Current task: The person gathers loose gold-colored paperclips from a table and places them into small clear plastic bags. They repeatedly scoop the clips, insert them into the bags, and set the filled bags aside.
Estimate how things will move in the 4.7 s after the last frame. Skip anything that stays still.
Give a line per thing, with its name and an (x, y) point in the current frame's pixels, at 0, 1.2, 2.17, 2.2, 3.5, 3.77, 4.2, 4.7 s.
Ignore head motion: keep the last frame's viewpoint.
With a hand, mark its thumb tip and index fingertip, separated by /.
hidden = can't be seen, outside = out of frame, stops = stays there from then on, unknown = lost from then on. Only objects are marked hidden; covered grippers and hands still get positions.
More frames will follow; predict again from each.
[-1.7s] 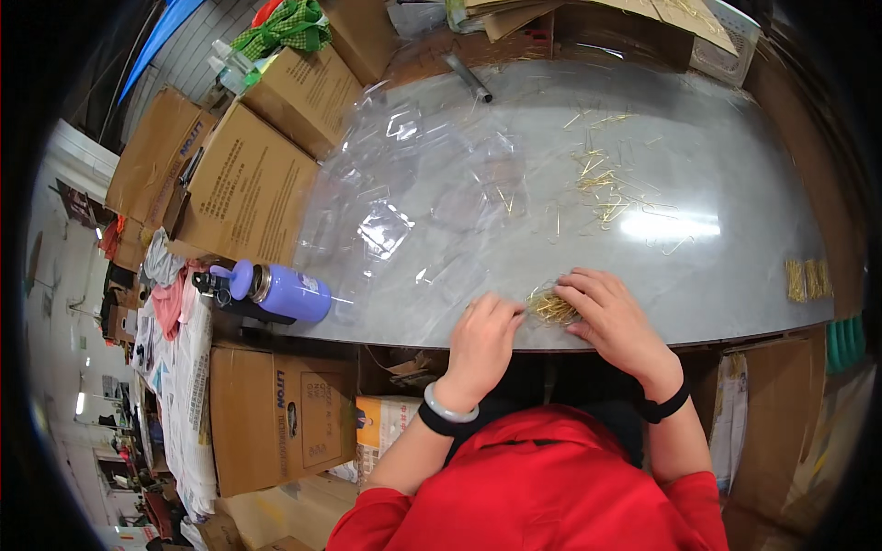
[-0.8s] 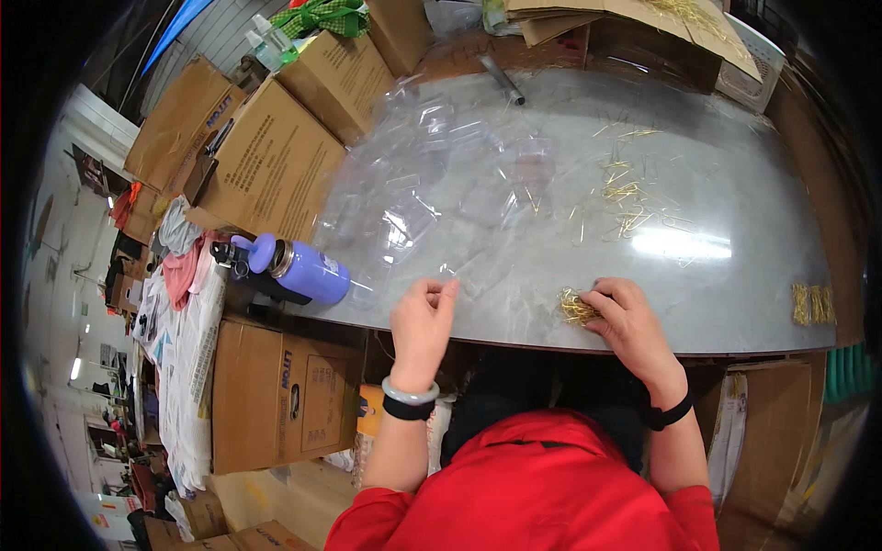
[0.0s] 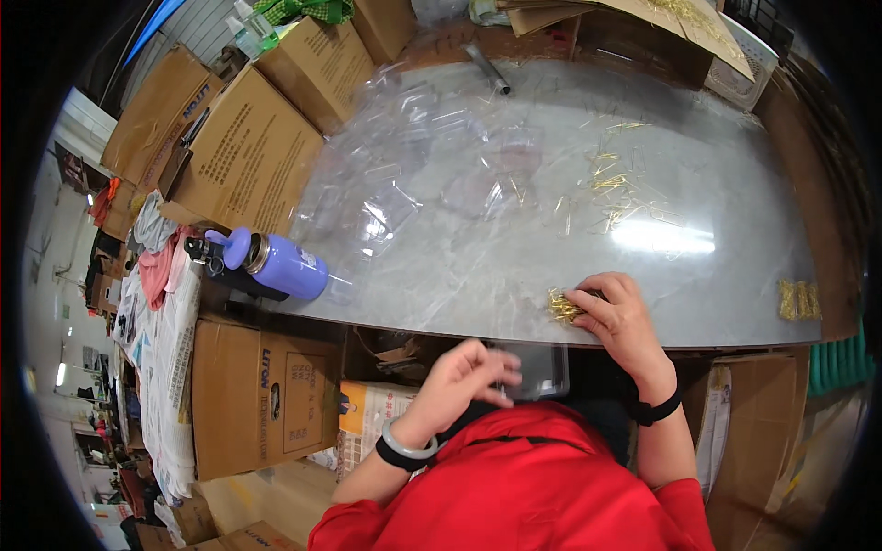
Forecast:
clear plastic clamshell box: (529, 369) (548, 307) (571, 313) (574, 313) (572, 316) (572, 316) (569, 314) (566, 312)
bunch of gold paperclips: (564, 306) (545, 306) (571, 312) (574, 311) (572, 314) stops
left hand: (496, 361)/(494, 369) (518, 312)/(513, 284) (553, 335)/(550, 278) (554, 335)/(553, 279) (556, 333)/(558, 286) stops
right hand: (580, 321)/(572, 294) (563, 322)/(554, 288) (600, 326)/(601, 289) (602, 329)/(603, 293) (601, 314)/(602, 297) (605, 312)/(600, 297) (601, 327)/(601, 316) (593, 320)/(596, 316)

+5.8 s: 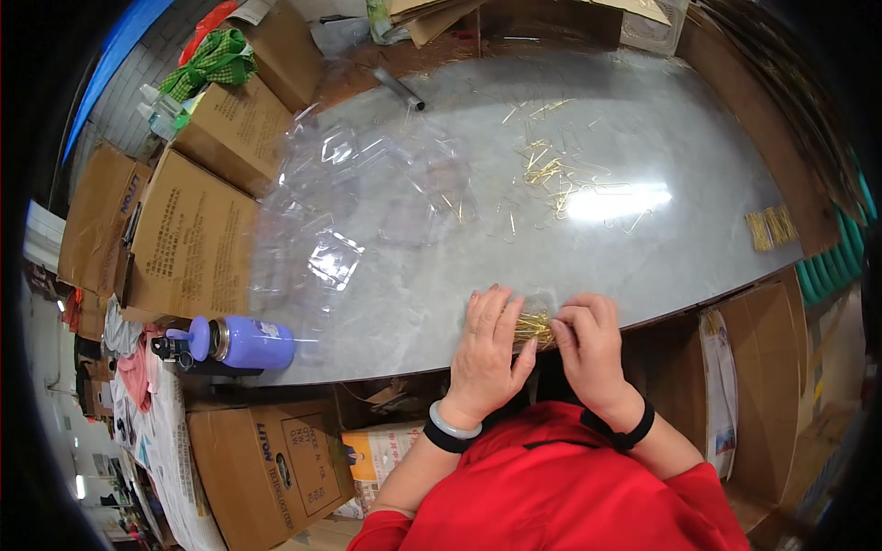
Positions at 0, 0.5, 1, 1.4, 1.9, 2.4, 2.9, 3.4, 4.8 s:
clear plastic clamshell box: (532, 322) (527, 314) (531, 315) (533, 312) (522, 315) (508, 323) (522, 307) (520, 311) (443, 288)
bunch of gold paperclips: (533, 326) (527, 313) (531, 316) (533, 313) (520, 316) (505, 324) (519, 307) (520, 311) (443, 288)
bunch of gold paperclips: (546, 174) (546, 174) (546, 174) (546, 174) (546, 174) (546, 174) (546, 174) (546, 174) (555, 281)
left hand: (530, 339)/(517, 296) (532, 338)/(520, 300) (535, 338)/(512, 291) (537, 337)/(516, 291) (530, 332)/(501, 289) (508, 354)/(469, 276) (439, 328)/(446, 266) (521, 332)/(503, 282) (516, 344)/(514, 321)
right hand: (558, 323)/(563, 316) (552, 318)/(554, 288) (541, 288)/(543, 275) (548, 283)/(550, 269) (526, 321)/(530, 288) (512, 348)/(513, 289) (523, 330)/(511, 287) (541, 318)/(544, 265) (570, 313)/(552, 273)

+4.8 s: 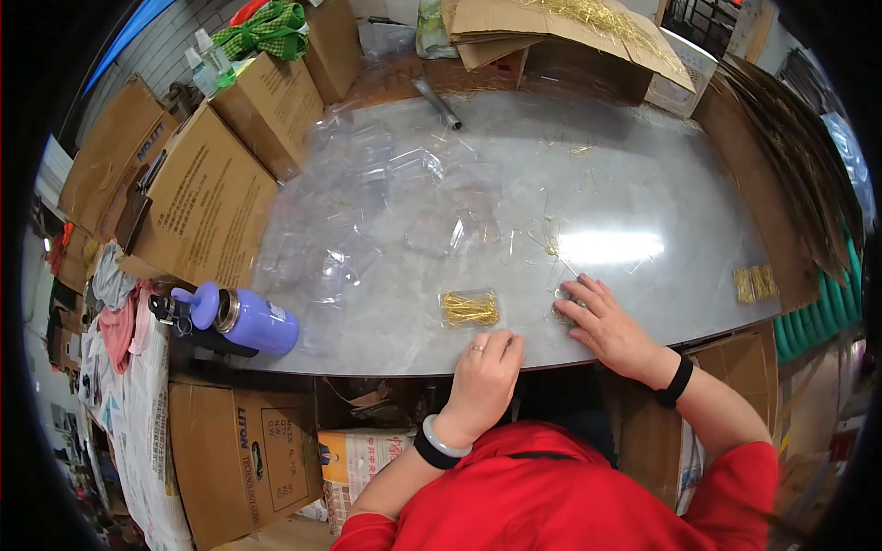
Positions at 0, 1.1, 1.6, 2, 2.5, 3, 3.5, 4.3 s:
bunch of gold paperclips: (568, 306) (565, 319) (565, 332) (562, 329) (560, 326) (561, 335) (532, 325) (545, 330)
left hand: (518, 361)/(520, 339) (559, 351)/(553, 305) (558, 349)/(556, 304) (553, 354)/(548, 302) (549, 349)/(553, 312) (554, 350)/(550, 301) (514, 365)/(500, 314) (536, 353)/(536, 316)
right hand: (569, 340)/(558, 301) (573, 346)/(566, 327) (581, 315)/(584, 294) (575, 342)/(575, 311) (579, 307)/(567, 280) (577, 326)/(582, 300) (551, 342)/(551, 314) (550, 341)/(552, 308)

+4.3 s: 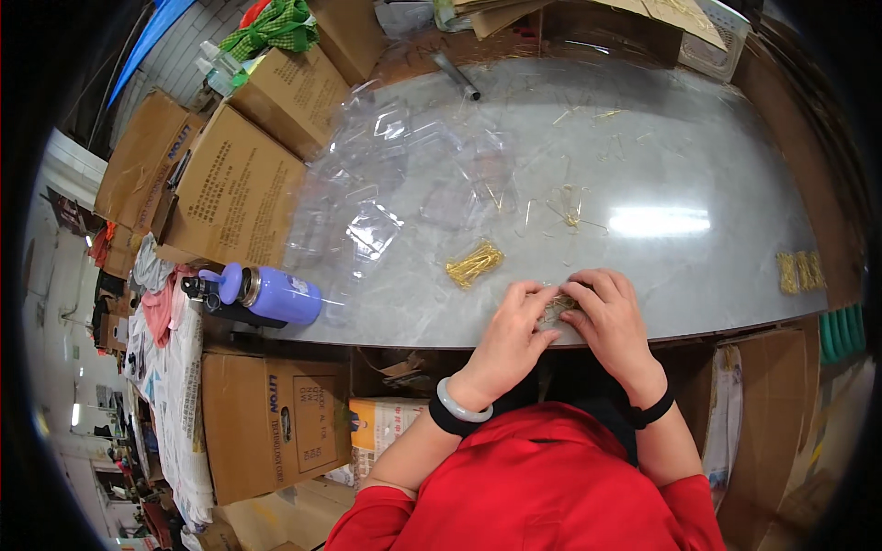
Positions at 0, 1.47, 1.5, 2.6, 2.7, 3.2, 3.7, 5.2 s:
clear plastic clamshell box: (474, 263) (474, 263) (474, 263) (474, 263) (474, 263) (474, 263) (474, 263) (538, 369)
bunch of gold paperclips: (474, 263) (474, 263) (474, 263) (474, 263) (474, 263) (474, 263) (474, 263) (541, 372)
bunch of gold paperclips: (558, 307) (569, 305) (574, 307) (573, 317) (568, 312) (563, 307) (569, 302) (539, 358)
left hand: (552, 331)/(553, 291) (564, 336)/(560, 274) (566, 336)/(563, 273) (556, 321)/(573, 278) (557, 321)/(566, 275) (571, 361)/(544, 309) (439, 285)/(440, 286) (519, 364)/(522, 366)
right hand: (569, 318)/(570, 284) (585, 316)/(581, 274) (592, 313)/(589, 271) (586, 324)/(577, 292) (583, 321)/(571, 292) (585, 322)/(577, 295) (591, 315)/(585, 291) (569, 363)/(559, 343)

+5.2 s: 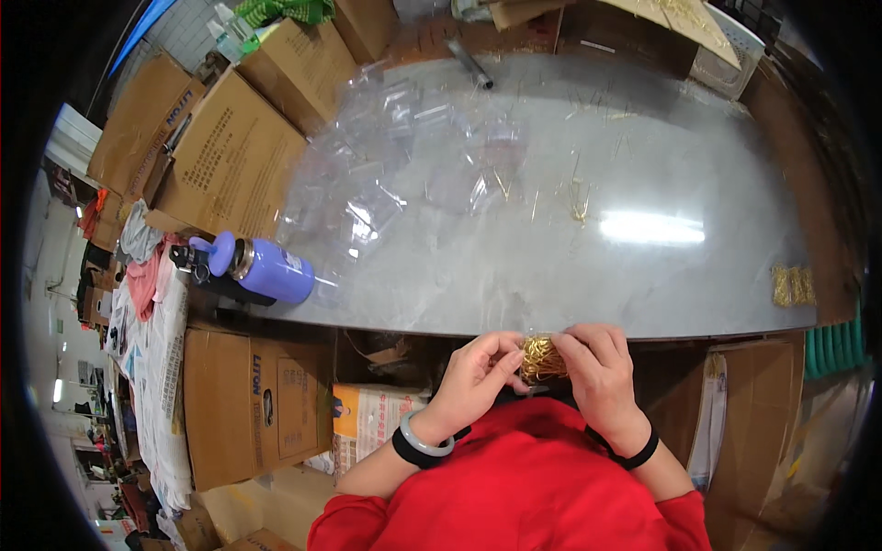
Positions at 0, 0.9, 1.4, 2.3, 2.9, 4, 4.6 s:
clear plastic clamshell box: (539, 361) (561, 326) (563, 324) (560, 318) (555, 307) (565, 288) (549, 294)
bunch of gold paperclips: (542, 364) (561, 323) (563, 324) (561, 316) (553, 307) (565, 288) (549, 294)
left hand: (517, 355)/(520, 357) (547, 327)/(551, 292) (541, 326)/(550, 300) (557, 332)/(554, 295) (557, 354)/(533, 265) (558, 308)/(555, 266) (548, 309)/(551, 274)
right hand: (568, 357)/(560, 335) (597, 315)/(592, 288) (582, 318)/(584, 290) (555, 348)/(582, 289) (547, 343)/(569, 279) (603, 303)/(609, 252) (573, 315)/(568, 275)

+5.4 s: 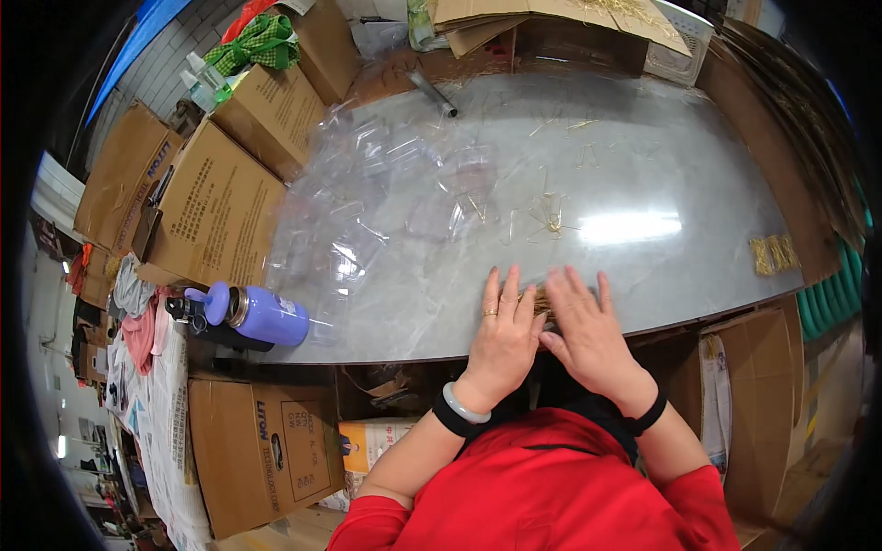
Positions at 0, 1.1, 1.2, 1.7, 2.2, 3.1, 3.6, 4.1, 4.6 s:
clear plastic clamshell box: (542, 306) (641, 272) (677, 268) (736, 256) (737, 249) (757, 251) hidden hidden hidden
bunch of gold paperclips: (542, 306) (640, 272) (676, 268) (736, 254) (736, 249) (757, 251) hidden hidden hidden
left hand: (537, 319)/(531, 288) (486, 322)/(487, 273) (490, 322)/(486, 275) (512, 323)/(502, 285) (522, 327)/(515, 292) (499, 330)/(496, 303) (476, 344)/(461, 316) (474, 352)/(463, 324) (477, 344)/(465, 317)
right hand: (545, 337)/(549, 280) (631, 298)/(657, 264) (666, 290)/(691, 263) (726, 263)/(747, 256) (723, 264)/(746, 251) (635, 171)/(643, 144) (580, 154)/(574, 127) (587, 109)/(602, 96) (539, 112)/(539, 96)

